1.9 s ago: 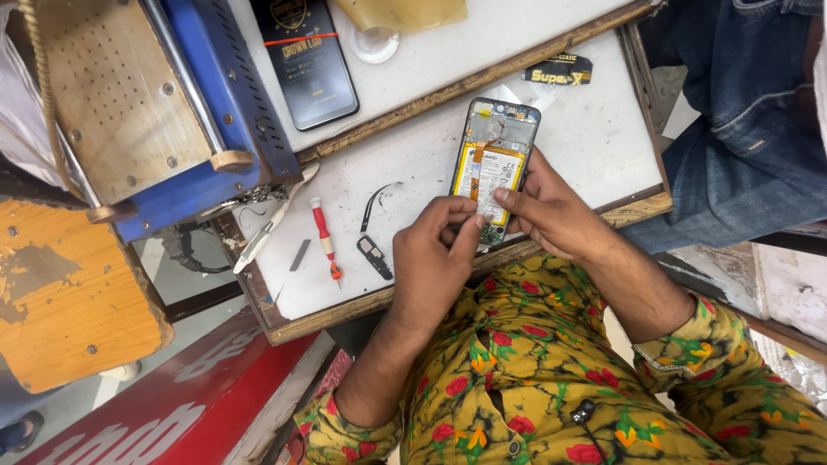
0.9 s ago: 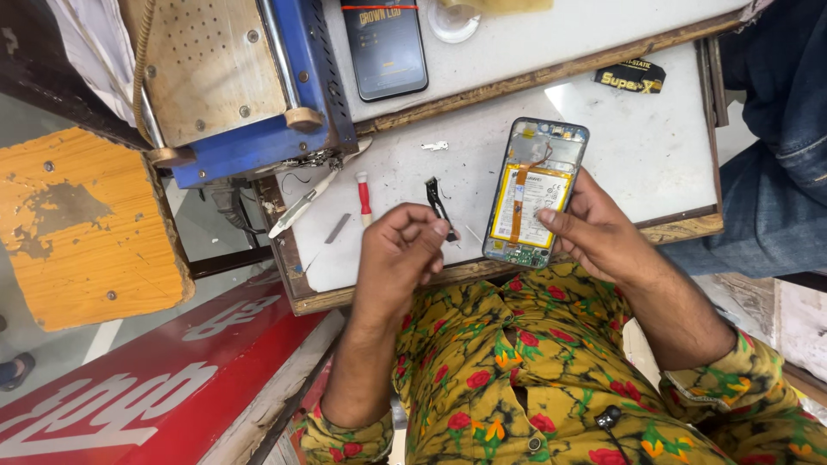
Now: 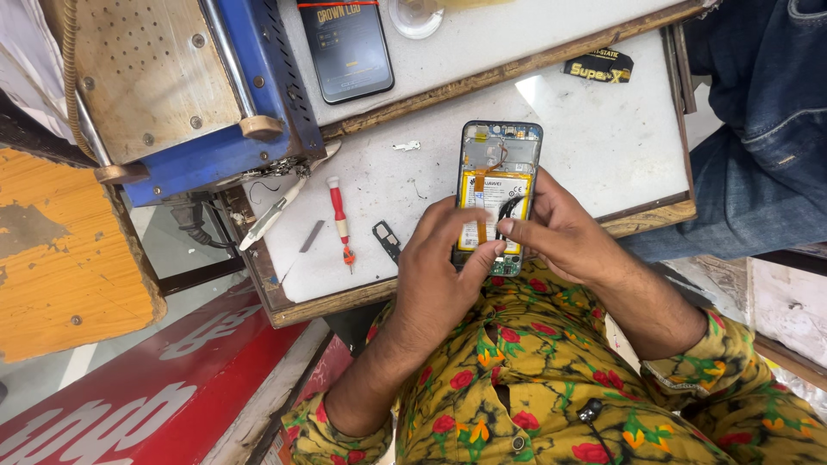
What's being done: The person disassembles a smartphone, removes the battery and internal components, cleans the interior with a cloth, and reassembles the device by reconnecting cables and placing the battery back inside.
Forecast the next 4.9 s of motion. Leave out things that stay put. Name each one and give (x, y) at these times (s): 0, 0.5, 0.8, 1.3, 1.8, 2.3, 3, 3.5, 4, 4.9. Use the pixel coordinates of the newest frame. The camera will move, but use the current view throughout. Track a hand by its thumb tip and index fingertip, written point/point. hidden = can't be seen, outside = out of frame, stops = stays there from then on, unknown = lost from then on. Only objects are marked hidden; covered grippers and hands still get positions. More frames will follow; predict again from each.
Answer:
opened smartphone with yellow-edged battery: (496, 195) (508, 185) (510, 187) (510, 185) (520, 177) (512, 172) (511, 169) (512, 168) (621, 150) (520, 166)
curved black flex cable: (507, 213) (512, 205) (512, 209) (516, 208) (528, 194) (517, 190) (513, 190) (517, 189) (621, 172) (522, 186)
black plastic speaker module: (388, 240) (388, 240) (388, 240) (388, 240) (388, 240) (426, 251) (470, 225) (468, 227) (380, 236) (385, 224)
left hand: (497, 244)/(477, 211) (492, 251)/(473, 209) (490, 249)/(475, 211) (493, 247)/(475, 210) (393, 265)/(362, 226) (426, 252)/(411, 227) (470, 230)/(448, 205) (468, 234)/(446, 211) (365, 228)/(355, 214) (509, 237)/(508, 228)
right hand: (507, 225)/(496, 169) (507, 216)/(508, 166) (508, 220)/(511, 169) (511, 222)/(513, 168) (521, 212)/(522, 159) (507, 207)/(517, 157) (504, 202)/(516, 156) (508, 201)/(521, 155) (605, 185)/(630, 133) (518, 202)/(524, 155)

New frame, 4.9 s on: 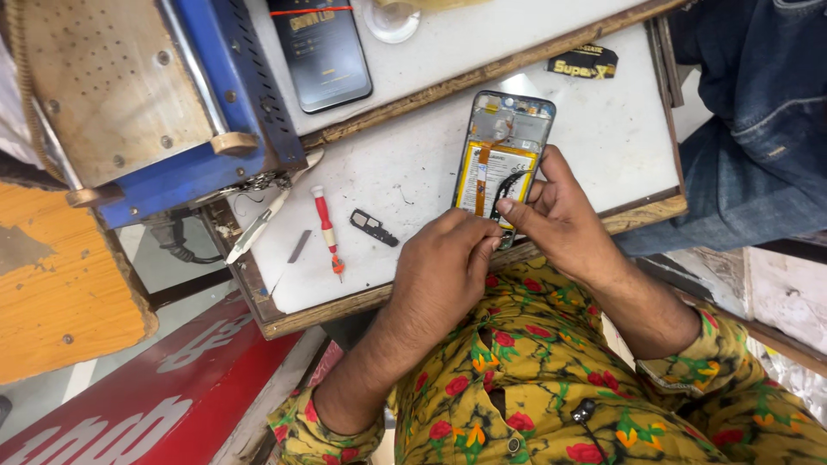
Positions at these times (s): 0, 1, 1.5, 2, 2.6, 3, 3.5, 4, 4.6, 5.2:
curved black flex cable: (505, 187) (495, 197) (494, 203) (512, 188) (501, 206) (500, 203) (505, 189) stops
black plastic speaker module: (373, 227) (373, 227) (373, 227) (373, 227) (373, 227) (373, 227) (371, 239) (410, 244) (463, 223) (467, 222)
left hand: (493, 240)/(492, 231) (478, 230)/(449, 187) (471, 238)/(452, 195) (374, 242)/(352, 214) (472, 234)/(455, 201) (459, 238)/(438, 201) (401, 258)/(360, 220) (409, 247)/(404, 227) (455, 229)/(441, 199) (461, 225)/(441, 195)
right hand: (502, 203)/(506, 155) (499, 227)/(501, 153) (497, 236)/(501, 149) (509, 226)/(515, 143) (501, 239)/(511, 154) (498, 236)/(507, 153) (498, 225)/(512, 141) (497, 224)/(517, 144) (498, 221)/(522, 142) (499, 218)/(521, 145)

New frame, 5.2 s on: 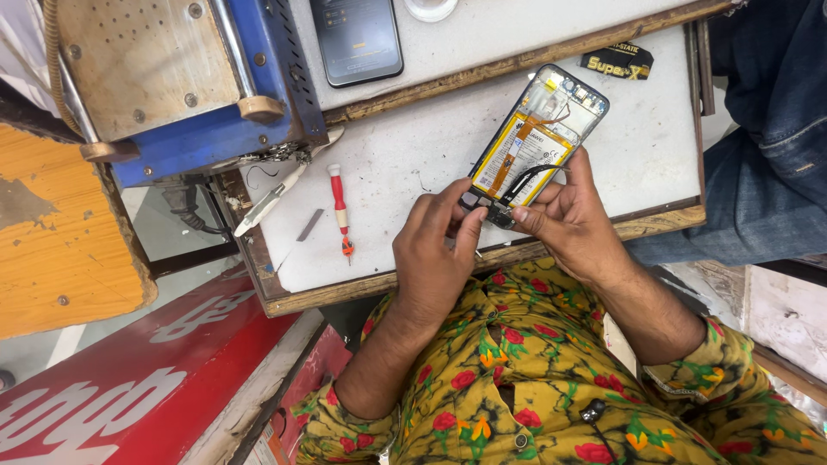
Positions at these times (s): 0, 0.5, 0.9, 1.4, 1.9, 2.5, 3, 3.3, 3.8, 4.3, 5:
opened smartphone with yellow-edged battery: (534, 146) (533, 149) (531, 152) (528, 155) (524, 163) (526, 165) (526, 162) (516, 157) (503, 165) (508, 162) (500, 165)
curved black flex cable: (529, 176) (528, 177) (527, 179) (527, 177) (522, 192) (521, 196) (524, 192) (519, 186) (494, 195) (503, 186) (512, 174)
black plastic speaker module: (487, 208) (486, 211) (486, 212) (491, 220) (491, 227) (487, 227) (491, 226) (494, 226) (454, 220) (465, 208) (452, 201)
left hand: (482, 211)/(465, 178) (488, 215)/(465, 179) (495, 219)/(466, 180) (470, 214)/(467, 192) (471, 216)/(469, 189) (466, 215)/(468, 203) (481, 221)/(479, 202) (478, 220)/(480, 205) (439, 200)/(452, 181) (454, 184)/(452, 172) (448, 251)/(456, 234)
right hand: (519, 207)/(549, 135) (519, 210)/(548, 137) (520, 215)/(553, 132) (520, 224)/(542, 137) (515, 227)/(540, 140) (515, 230)/(540, 144) (513, 226)/(545, 140) (517, 225)/(525, 149) (562, 201)/(576, 138) (553, 198)/(549, 165) (487, 235)/(474, 214)

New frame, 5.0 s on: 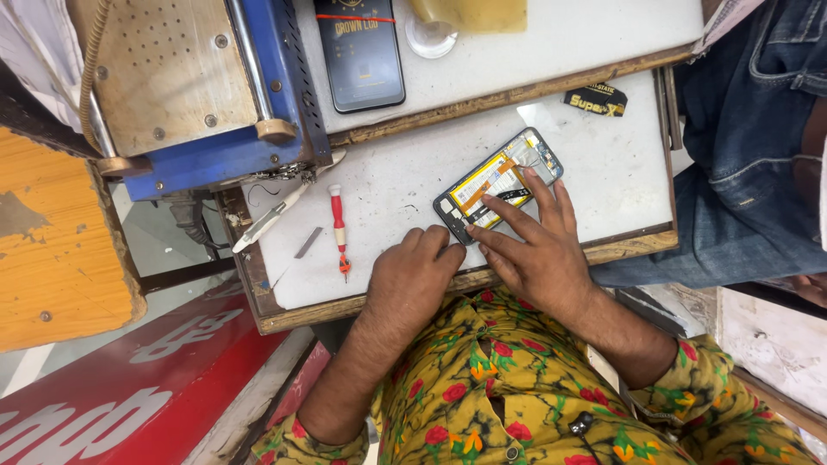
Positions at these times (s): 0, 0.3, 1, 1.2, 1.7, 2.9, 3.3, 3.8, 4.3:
left hand: (447, 267)/(454, 252) (386, 227)/(387, 200) (442, 253)/(453, 220) (440, 255)/(449, 223) (440, 209)/(427, 201) (467, 237)/(440, 189) (466, 241)/(439, 186) (466, 239)/(439, 183) (459, 226)/(437, 191)
right hand: (484, 252)/(472, 232) (490, 245)/(478, 230) (489, 244)/(481, 228) (487, 260)/(475, 243) (483, 248)/(482, 224) stops

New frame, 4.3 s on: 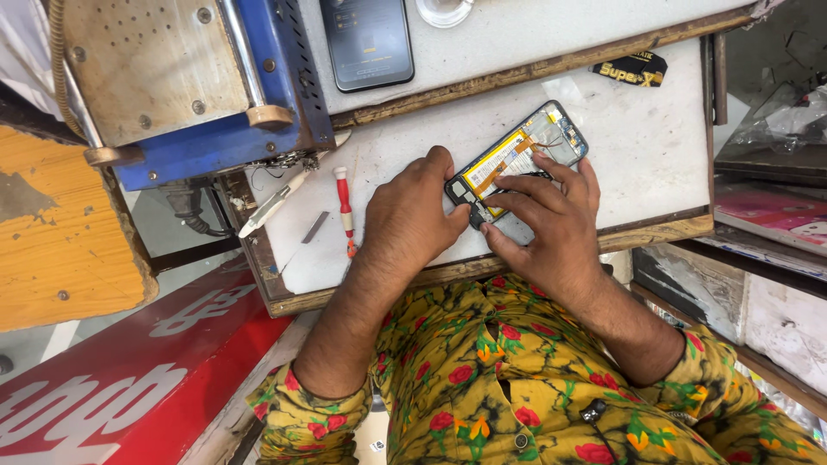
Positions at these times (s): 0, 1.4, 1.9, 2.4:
left hand: (466, 211)/(444, 174) (482, 224)/(452, 171) (480, 222)/(450, 163) (475, 219)/(448, 164)

